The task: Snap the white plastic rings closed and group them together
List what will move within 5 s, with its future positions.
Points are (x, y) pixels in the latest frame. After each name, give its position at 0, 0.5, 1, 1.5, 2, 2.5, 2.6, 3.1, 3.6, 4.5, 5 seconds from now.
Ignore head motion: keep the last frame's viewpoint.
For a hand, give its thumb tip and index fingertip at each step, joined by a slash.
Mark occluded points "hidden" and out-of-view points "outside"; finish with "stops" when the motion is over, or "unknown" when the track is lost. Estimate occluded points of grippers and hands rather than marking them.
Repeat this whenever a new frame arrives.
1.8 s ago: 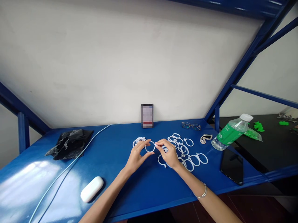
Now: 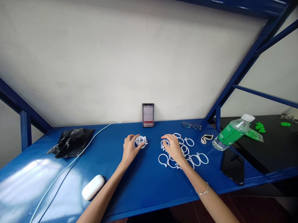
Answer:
white plastic ring: (139, 141) (138, 142) (127, 152) stops
white plastic ring: (164, 144) (165, 144) (164, 143) (155, 144) (151, 146) (151, 146) (151, 147) (151, 147) (141, 141) (140, 142) hidden
left hand: (143, 142)/(140, 135) (143, 142)/(140, 136) (143, 143)/(141, 136) (154, 151)/(153, 138) (154, 151)/(152, 138) (154, 151)/(154, 140) (154, 151)/(154, 140) (155, 152)/(154, 143) (143, 142)/(142, 135) stops
right hand: (165, 140)/(161, 139) (164, 142)/(161, 139) (162, 146)/(160, 138) (158, 143)/(155, 137) (156, 144)/(154, 140) (157, 144)/(155, 144) (158, 144)/(155, 145) (158, 144)/(156, 147) (163, 139)/(159, 137) (166, 143)/(162, 142) (164, 138)/(161, 139)

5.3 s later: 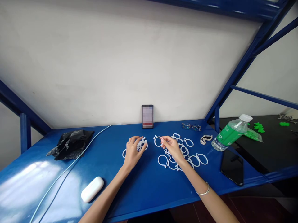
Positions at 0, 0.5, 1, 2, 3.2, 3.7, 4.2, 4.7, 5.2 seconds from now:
white plastic ring: (158, 141) (151, 146) (152, 152) (151, 144) (151, 148) (145, 143) (141, 144) hidden hidden
white plastic ring: (162, 160) (162, 160) (162, 160) (162, 160) (162, 160) (162, 160) (159, 160) (158, 149) (153, 143)
left hand: (146, 144)/(144, 138) (148, 145)/(151, 148) (150, 147)/(150, 156) (150, 146)/(150, 140) (154, 152)/(152, 143) (148, 146)/(146, 139) (143, 145)/(141, 139) (143, 144)/(140, 138) (150, 148)/(151, 142)
right hand: (161, 139)/(160, 139) (154, 148)/(153, 148) (156, 145)/(153, 144) (158, 143)/(155, 142) (157, 145)/(155, 146) (160, 150)/(154, 140) (162, 154)/(155, 154) (160, 145)/(159, 147) (156, 145)/(157, 145)

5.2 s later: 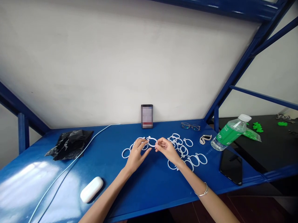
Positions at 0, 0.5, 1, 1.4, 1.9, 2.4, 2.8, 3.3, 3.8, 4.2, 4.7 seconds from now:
white plastic ring: (152, 142) (151, 144) (149, 146) (151, 148) (151, 148) (152, 149) (151, 149) (142, 142) (141, 143) hidden hidden
white plastic ring: hidden hidden hidden hidden hidden hidden hidden hidden (176, 138) (167, 135) (160, 138)
white plastic ring: hidden hidden hidden hidden hidden hidden hidden hidden hidden (168, 138) (147, 156)
left hand: (149, 147)/(150, 142) (153, 151)/(151, 139) (151, 150)/(152, 139) (152, 153)/(154, 139) (154, 152)/(153, 141) (155, 154)/(154, 144) (154, 153)/(154, 144) (145, 143)/(143, 136) stops
right hand: (156, 145)/(157, 145) (151, 151)/(153, 151) (154, 150)/(153, 147) (155, 145)/(153, 143) (156, 145)/(153, 143) (156, 145)/(155, 146) (156, 145)/(154, 147) (175, 136)/(171, 133) (179, 138)/(174, 137) (168, 135)/(164, 133) (161, 139)/(159, 132)

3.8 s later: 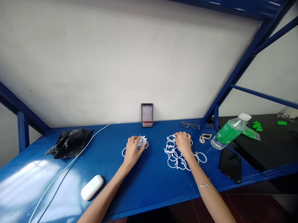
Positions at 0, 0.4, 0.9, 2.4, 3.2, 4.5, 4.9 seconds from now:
white plastic ring: (176, 137) (167, 134) (160, 137) (152, 149) (148, 145) hidden hidden
white plastic ring: hidden (168, 136) (147, 155) stops
white plastic ring: hidden hidden hidden (172, 139) (172, 139) (156, 140) (152, 146)
left hand: (144, 143)/(142, 136) (144, 144)/(143, 136) (145, 144)/(144, 137) (156, 154)/(154, 146) (151, 148)/(150, 140) (154, 152)/(152, 137) (153, 150)/(153, 140)
right hand: (178, 136)/(174, 135) (168, 134)/(164, 132) (161, 138)/(159, 131) (155, 145)/(154, 146) (157, 142)/(154, 141) (159, 141)/(154, 137) (154, 147)/(151, 144)

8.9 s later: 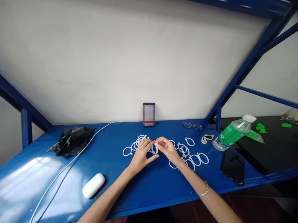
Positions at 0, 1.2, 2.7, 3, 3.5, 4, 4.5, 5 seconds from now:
white plastic ring: (155, 148) (155, 149) (146, 142) hidden hidden hidden hidden hidden
white plastic ring: hidden (171, 144) (170, 145) (169, 145) (160, 142) (154, 148) (153, 149) (153, 150)
left hand: (158, 154)/(157, 142) (159, 153)/(159, 147) (147, 144)/(147, 135) (147, 145)/(147, 136) (151, 148)/(151, 136) (157, 154)/(156, 142) (157, 151)/(154, 147) (157, 151)/(155, 150)
right hand: (157, 145)/(156, 144) (158, 143)/(158, 146) (168, 143)/(165, 138) (169, 145)/(164, 140) (162, 140)/(160, 135) (160, 142)/(158, 142) (157, 144)/(154, 144) (158, 145)/(155, 146)

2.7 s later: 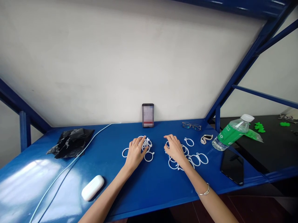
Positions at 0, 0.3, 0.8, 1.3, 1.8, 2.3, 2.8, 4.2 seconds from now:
white plastic ring: (169, 146) (168, 146) (159, 143) (153, 149) (152, 150) (152, 151) (152, 152) (145, 144)
left hand: (146, 145)/(146, 136) (147, 146)/(146, 137) (150, 149)/(150, 136) (156, 155)/(155, 143) (156, 152)/(153, 148) (157, 152)/(154, 151) (157, 152)/(154, 153) (149, 148)/(148, 138)
right hand: (167, 144)/(164, 138) (168, 145)/(164, 141) (161, 141)/(159, 136) (159, 143)/(158, 143) (157, 145)/(153, 145) (157, 145)/(155, 147) (157, 147)/(155, 148) (183, 135)/(179, 132)

